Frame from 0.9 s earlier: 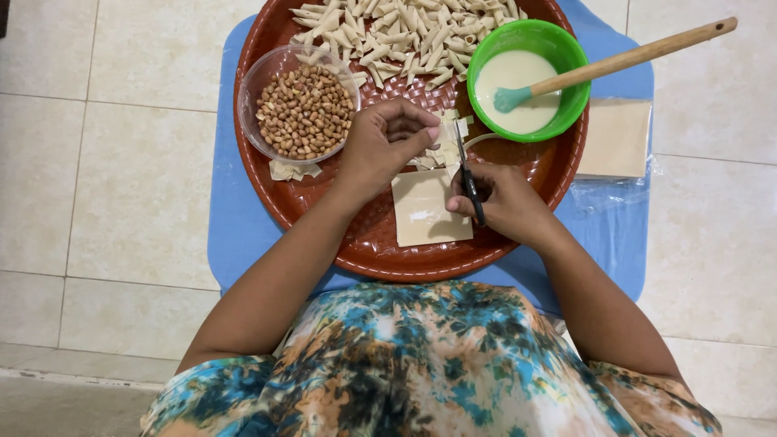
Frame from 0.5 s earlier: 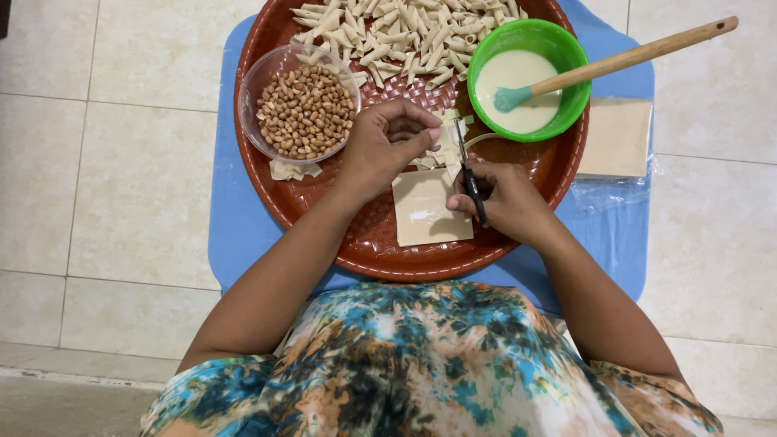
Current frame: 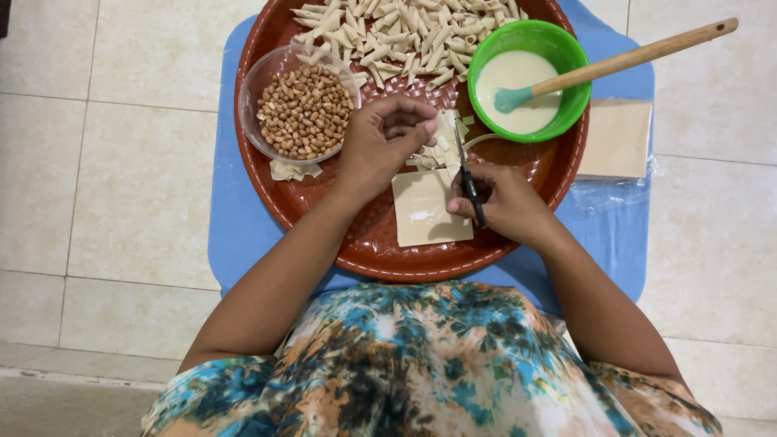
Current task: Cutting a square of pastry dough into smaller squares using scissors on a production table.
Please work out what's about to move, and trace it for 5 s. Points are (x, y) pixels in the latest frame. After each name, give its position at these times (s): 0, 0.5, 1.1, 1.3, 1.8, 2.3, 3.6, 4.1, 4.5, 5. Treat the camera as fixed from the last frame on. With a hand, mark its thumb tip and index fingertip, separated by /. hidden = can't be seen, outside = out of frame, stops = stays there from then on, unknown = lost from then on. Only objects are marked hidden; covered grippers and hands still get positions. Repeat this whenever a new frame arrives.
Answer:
black-handled scissors: (467, 178) (468, 180) (467, 177) (466, 180) (465, 182) (465, 182) (484, 162) (483, 162) (477, 170) (470, 179)
pastry dough strip: (442, 126) (446, 134) (442, 134) (438, 126) (433, 120) (431, 124) (420, 115) (448, 99) (433, 103) (443, 122)
left hand: (433, 130)/(432, 116) (442, 136)/(440, 127) (439, 136)/(440, 127) (432, 126)/(436, 116) (444, 136)/(438, 116) (444, 144)/(436, 122) (416, 121)/(421, 94) (424, 119)/(431, 102) (428, 123)/(437, 105) (438, 127)/(447, 110)
right hand: (444, 207)/(458, 200) (443, 210)/(459, 199) (446, 205)/(460, 199) (443, 210)/(458, 199) (442, 215)/(458, 203) (442, 217)/(460, 205) (456, 186)/(467, 185) (454, 187)/(466, 186) (450, 196)/(461, 189) (444, 206)/(458, 198)

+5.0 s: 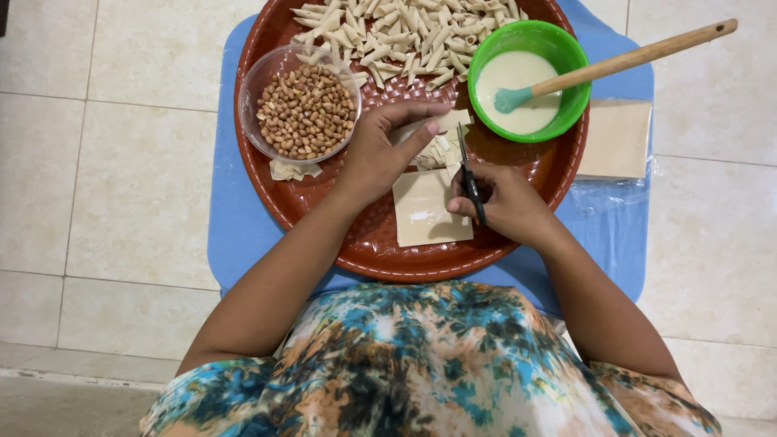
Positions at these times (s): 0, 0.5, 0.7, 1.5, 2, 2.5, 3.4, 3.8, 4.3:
pastry dough strip: (442, 123) (436, 130) (436, 130) (426, 138) (425, 137) (427, 125) (425, 139) (424, 138) (425, 123)
left hand: (438, 127)/(446, 110) (440, 135)/(450, 118) (439, 134)/(449, 119) (447, 138)/(445, 126) (446, 138)/(446, 126) (432, 125)/(434, 114) (447, 138)/(443, 132) (445, 136)/(443, 127) (432, 123)/(433, 110)

